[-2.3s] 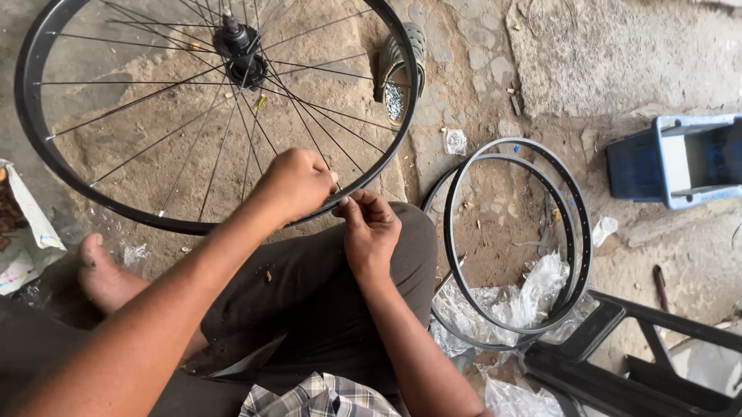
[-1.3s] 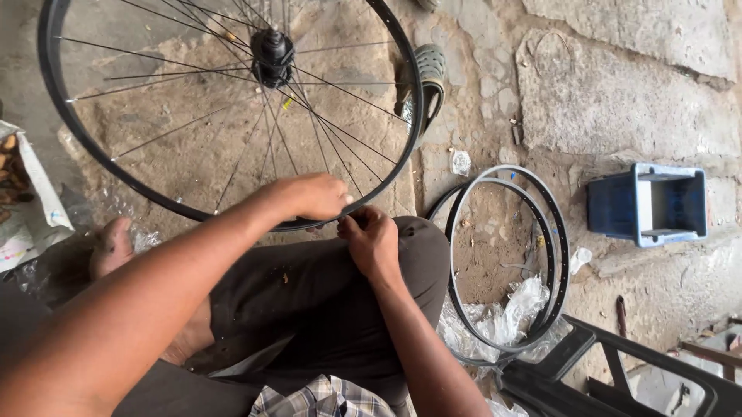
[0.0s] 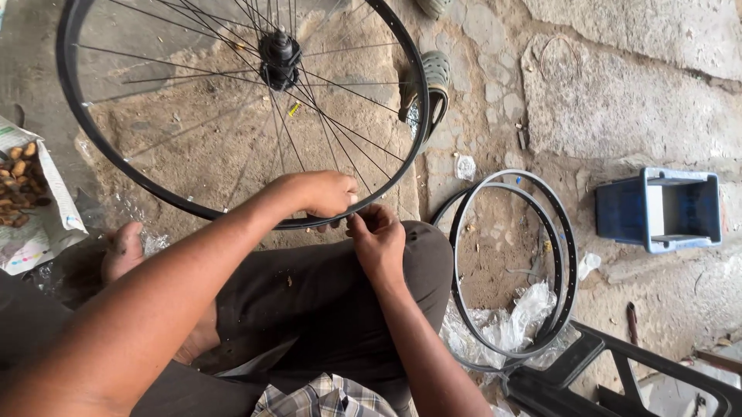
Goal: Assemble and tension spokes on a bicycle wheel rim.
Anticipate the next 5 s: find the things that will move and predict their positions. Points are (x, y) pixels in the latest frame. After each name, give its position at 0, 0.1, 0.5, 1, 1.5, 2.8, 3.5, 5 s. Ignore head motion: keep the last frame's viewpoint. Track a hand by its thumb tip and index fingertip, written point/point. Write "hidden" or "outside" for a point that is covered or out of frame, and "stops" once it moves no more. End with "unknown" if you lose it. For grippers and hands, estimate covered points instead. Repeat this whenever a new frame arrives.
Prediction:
black spoked bicycle wheel: (269, 64) (267, 62) (254, 69) (255, 73) (255, 74) (242, 92) (247, 84) (247, 84)
peanut: hidden hidden hidden hidden hidden hidden (233, 226) (266, 215)
small silver spoke nipple: hidden hidden hidden (340, 238) (332, 225) hidden hidden hidden
left hand: (355, 197)/(347, 204) (355, 195)/(343, 211) (322, 213)/(318, 216) (311, 221)/(310, 218) (322, 216)/(320, 219) outside (220, 226)/(219, 196) (254, 219)/(254, 207)
right hand: (352, 214)/(355, 213) (351, 213)/(353, 215) (330, 238)/(333, 231) (328, 237)/(333, 229) (324, 224)/(322, 230) (266, 255)/(266, 242) (241, 233)/(237, 215) (275, 225)/(268, 207)

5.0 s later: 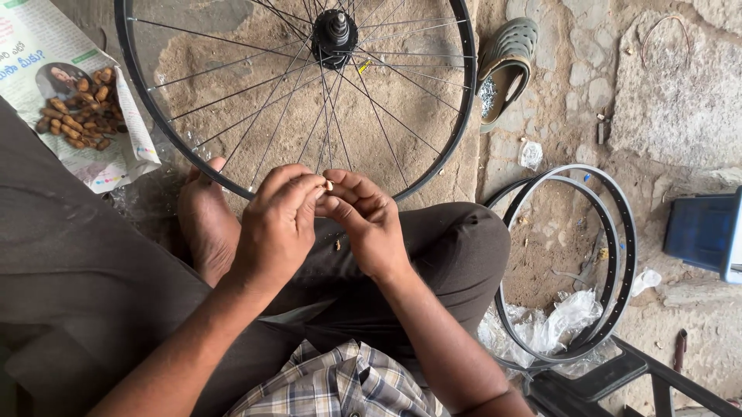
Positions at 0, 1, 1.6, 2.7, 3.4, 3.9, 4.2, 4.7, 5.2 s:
black spoked bicycle wheel: (325, 44) (325, 44) (325, 44) (325, 44) (326, 63) (309, 58) (310, 64) (305, 69) (308, 76)
left hand: (316, 189)/(317, 176) (318, 192)/(323, 179) (321, 183)/(323, 176) (302, 324)/(312, 308) (272, 219)/(287, 208) (201, 211)/(226, 203) (208, 214)/(224, 196) (312, 128)/(320, 137) (311, 140)/(319, 146)
right hand: (333, 197)/(328, 177) (339, 189)/(333, 177) (339, 187)/(326, 174) (575, 259)/(510, 218) (343, 244)/(333, 218) (279, 252)/(270, 212) (322, 239)/(323, 232) (335, 165)/(329, 170) (367, 54)/(362, 55)

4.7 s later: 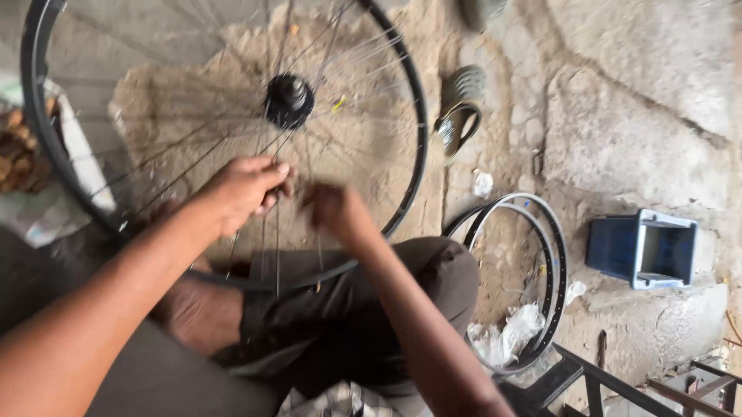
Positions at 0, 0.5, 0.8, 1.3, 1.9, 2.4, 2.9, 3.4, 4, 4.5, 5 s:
black spoked bicycle wheel: (276, 104) (275, 109) (273, 111) (282, 116) (274, 108) (271, 117) (260, 150) (267, 130) (262, 130) (258, 128) (256, 126)
left hand: (287, 166)/(294, 175) (286, 179)/(294, 184) (289, 180)/(296, 185) (287, 184)/(295, 192) (335, 216)/(340, 219) (317, 225)/(323, 234) (327, 263)/(332, 269) (358, 251)/(360, 259) (356, 244)/(358, 252) stops
right hand: (311, 203)/(304, 207) (338, 92)/(333, 92) (327, 108)/(318, 110) (372, 80)/(378, 98) (365, 327)/(356, 301) (447, 144)/(449, 147) (455, 131)/(456, 131) (477, 214)/(473, 208) (398, 257)/(398, 251) (407, 250)/(407, 246) (434, 199)/(416, 191)

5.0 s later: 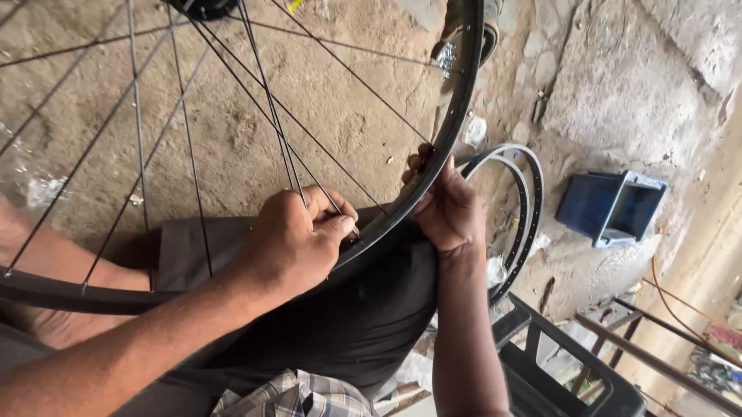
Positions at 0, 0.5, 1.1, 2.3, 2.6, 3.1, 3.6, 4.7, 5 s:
black spoked bicycle wheel: (195, 14) (196, 15) outside (201, 10) (199, 2) (203, 6) (201, 2) outside outside
left hand: (348, 220)/(349, 228) (343, 219)/(347, 222) (334, 226)/(337, 229) (341, 213)/(342, 218) (341, 213)/(344, 216) (339, 214)/(341, 213) (340, 215)/(342, 214) (359, 213)/(344, 198) (347, 211)/(326, 197)
right hand: (447, 165)/(424, 148) (444, 155)/(430, 157) (455, 114)/(443, 100) (445, 229)/(431, 219) (395, 269)/(386, 255) (371, 255)/(376, 250) (360, 253)/(368, 253) (355, 259)/(371, 223) (482, 135)/(482, 132)

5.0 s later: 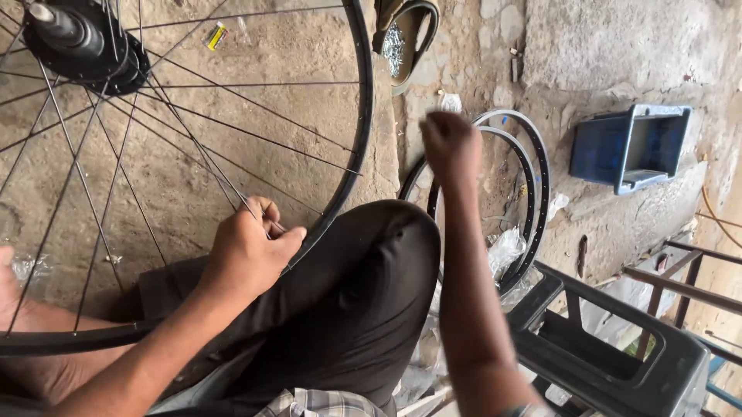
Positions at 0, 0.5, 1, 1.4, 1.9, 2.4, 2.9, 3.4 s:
black spoked bicycle wheel: (107, 58) (110, 53) (107, 49) (102, 56) (130, 53) (138, 54) (135, 47) (136, 41)
small silver spoke nipple: hidden hidden hidden hidden hidden (338, 303) (326, 267) (318, 270)
left hand: (298, 231)/(275, 223) (297, 231)/(274, 224) (297, 231)/(274, 222) (287, 229)/(271, 218) (257, 261)/(246, 257) (314, 222)/(302, 228) stops
right hand: (428, 123)/(428, 120) (405, 49)/(401, 48) (439, 116)/(435, 118) (435, 249)/(432, 240) (443, 259)/(439, 248) (345, 298)/(338, 291) (328, 270)/(333, 274) (321, 266)/(326, 268)

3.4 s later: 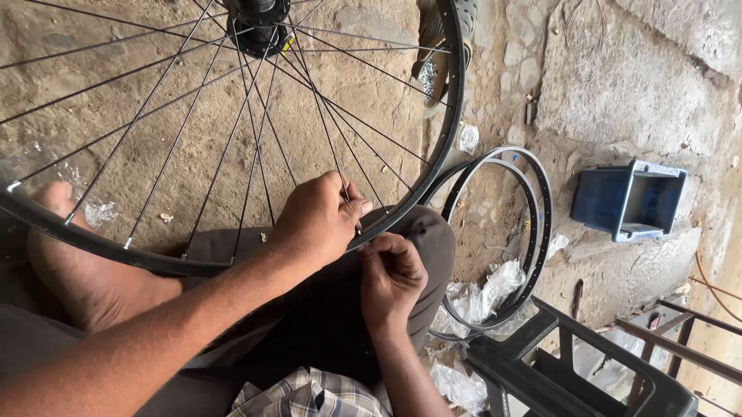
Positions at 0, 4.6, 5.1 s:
black spoked bicycle wheel: (253, 32) (323, 100) (310, 98)
right hand: (366, 245)/(371, 246) (295, 233)/(294, 202) (296, 231)/(292, 198)

